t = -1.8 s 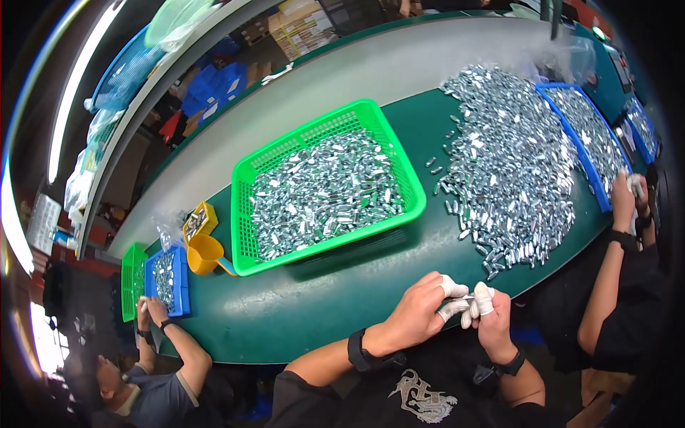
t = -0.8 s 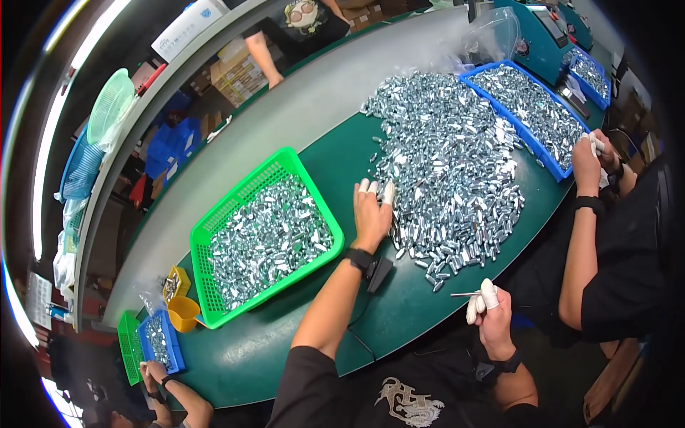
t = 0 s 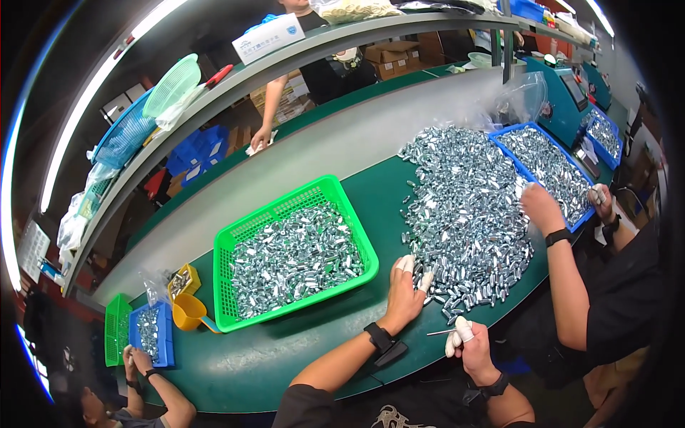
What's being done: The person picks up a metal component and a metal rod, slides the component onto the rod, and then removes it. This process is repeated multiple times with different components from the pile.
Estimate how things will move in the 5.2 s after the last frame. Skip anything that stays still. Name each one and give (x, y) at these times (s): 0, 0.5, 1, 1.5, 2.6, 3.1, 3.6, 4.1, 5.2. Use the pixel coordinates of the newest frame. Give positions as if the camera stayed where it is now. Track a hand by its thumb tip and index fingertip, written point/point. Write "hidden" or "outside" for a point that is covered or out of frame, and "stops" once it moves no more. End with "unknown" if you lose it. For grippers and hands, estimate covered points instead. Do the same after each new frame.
thin metal rod: (442, 332) (444, 330) (444, 332) (436, 321) (415, 333) (419, 329) (444, 322) hidden (420, 335)
small silver metal component: hidden hidden (393, 286) (399, 322) (399, 336) (405, 331) hidden hidden hidden
small silver metal component: hidden hidden hidden hidden hidden hidden hidden (399, 296) (401, 337)
left hand: (427, 274)/(411, 256) (409, 290)/(404, 271) (393, 296)/(393, 285) (400, 331)/(395, 319) (412, 337)/(410, 328) (405, 333)/(402, 326) (391, 313)/(392, 296) (399, 302)/(392, 292) (403, 344)/(401, 334)
right hand: (461, 318)/(457, 344) (461, 315)/(458, 340) (461, 317)/(460, 341) (458, 306)/(453, 335) (427, 322)/(424, 345) (432, 316)/(428, 339) (465, 310)/(459, 335) unknown

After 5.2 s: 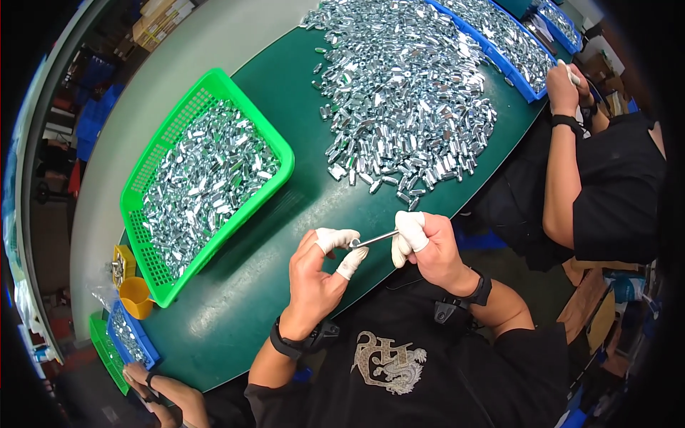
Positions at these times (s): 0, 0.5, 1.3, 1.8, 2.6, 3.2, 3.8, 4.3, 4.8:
thin metal rod: (378, 239) (390, 247) (367, 257) (365, 247) (413, 225) (395, 223) (371, 239) (366, 247) (389, 256)
small silver metal component: (354, 244) (369, 262) (354, 262) (348, 252) hidden hidden hidden hidden hidden
small silver metal component: hidden hidden hidden hidden hidden (346, 220) (355, 243) (351, 252) (371, 264)
left hand: (360, 252)/(353, 240) (369, 265)/(370, 247) (372, 261)/(367, 249) (369, 251)/(362, 242) (331, 194)/(318, 172) (347, 231)/(348, 211) (360, 250)/(360, 235) (365, 253)/(363, 239) (386, 262)/(382, 254)
right hand: (403, 218)/(409, 251) (407, 218)/(412, 250) (376, 242)/(365, 259) (380, 230)/(381, 258) (438, 204)/(438, 240) (419, 203)/(420, 237) (387, 220)/(394, 249) (375, 232)/(381, 259) (396, 239)/(401, 268)

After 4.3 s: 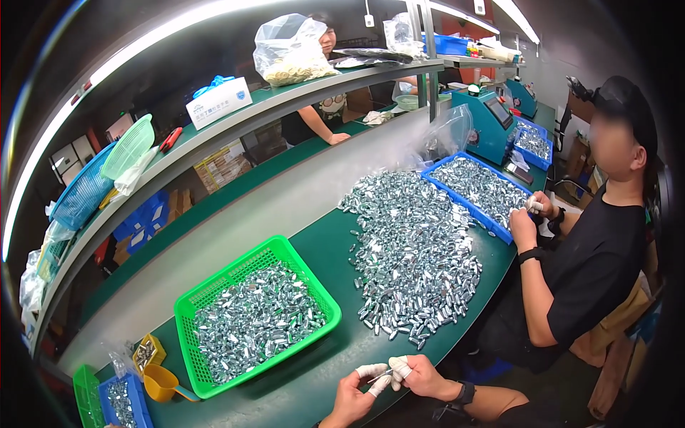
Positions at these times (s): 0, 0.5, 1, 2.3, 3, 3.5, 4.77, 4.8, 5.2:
thin metal rod: (385, 372) (402, 377) (419, 358) (419, 354) (368, 377) (378, 373) (366, 374) (368, 375) (372, 372)
small silver metal component: (374, 378) (388, 384) hidden hidden hidden hidden hidden hidden hidden
small silver metal component: hidden hidden hidden (363, 348) (353, 382) (363, 382) (357, 380) (359, 380) (362, 377)
left hand: (384, 377)/(382, 368) (400, 382)/(397, 377) (310, 355)/(303, 349) (363, 355)/(358, 349) (352, 385)/(347, 375) (364, 387)/(363, 374) (363, 379)/(358, 372) (363, 381)/(358, 375) (370, 376)/(360, 372)
right hand: (392, 361)/(396, 380) (407, 364)/(411, 385) (432, 341)/(435, 364) (435, 338)/(436, 361) (383, 361)/(391, 379) (388, 354)/(399, 374) (372, 363)/(375, 381) (372, 365)/(375, 381) (376, 362)/(382, 382)

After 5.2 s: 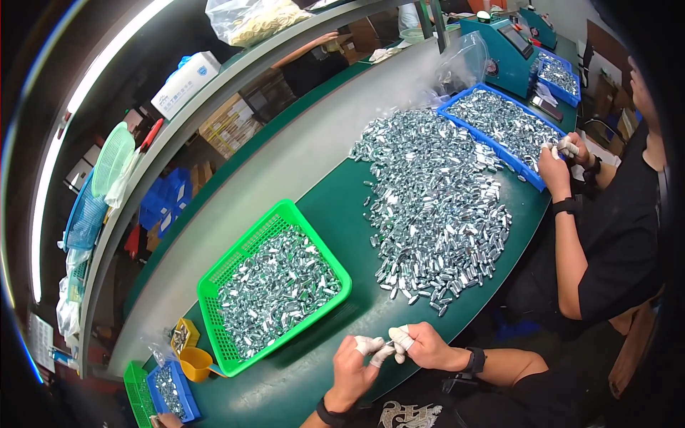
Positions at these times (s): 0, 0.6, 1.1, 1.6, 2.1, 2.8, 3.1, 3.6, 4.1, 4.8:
thin metal rod: (389, 343) (418, 316) (433, 317) (412, 333) (390, 332) (395, 355) (395, 350) (393, 345) (420, 311) (434, 309)
small silver metal component: hidden hidden hidden (375, 312) (364, 343) (384, 361) (388, 355) (384, 351) (280, 320) hidden
left hand: (387, 347)/(376, 344) (375, 316)/(367, 299) (389, 295)/(379, 283) (378, 314)/(376, 305) (365, 350)/(364, 337) (387, 365)/(384, 354) (397, 357)/(393, 345) (382, 351)/(387, 349) (295, 326)/(285, 319) (403, 317)/(392, 300)
right hand: (393, 333)/(399, 353) (432, 302)/(433, 328) (450, 302)/(450, 325) (426, 318)/(430, 341) (406, 316)/(412, 340) (405, 342)/(411, 361) (400, 338)/(404, 359) (394, 338)/(402, 356) (436, 291)/(441, 316) (449, 290)/(453, 315)

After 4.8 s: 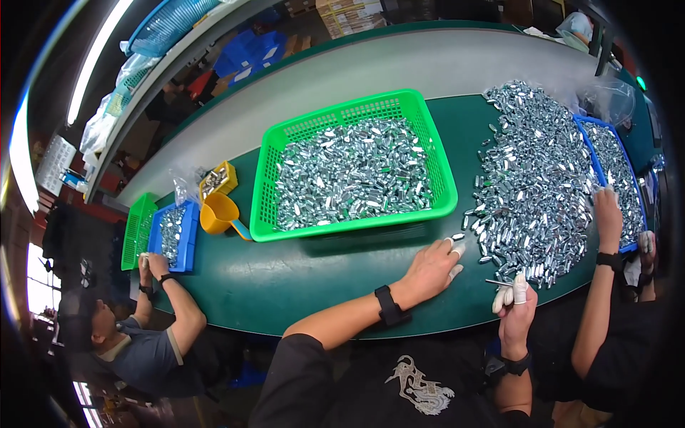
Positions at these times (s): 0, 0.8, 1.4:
thin metal rod: (500, 282) (507, 287) (463, 279)
left hand: (460, 271)/(461, 248) (478, 269)/(475, 261) (429, 288)/(427, 271)
right hand: (523, 273)/(510, 299) (527, 278)/(515, 302) (492, 270)/(479, 299)

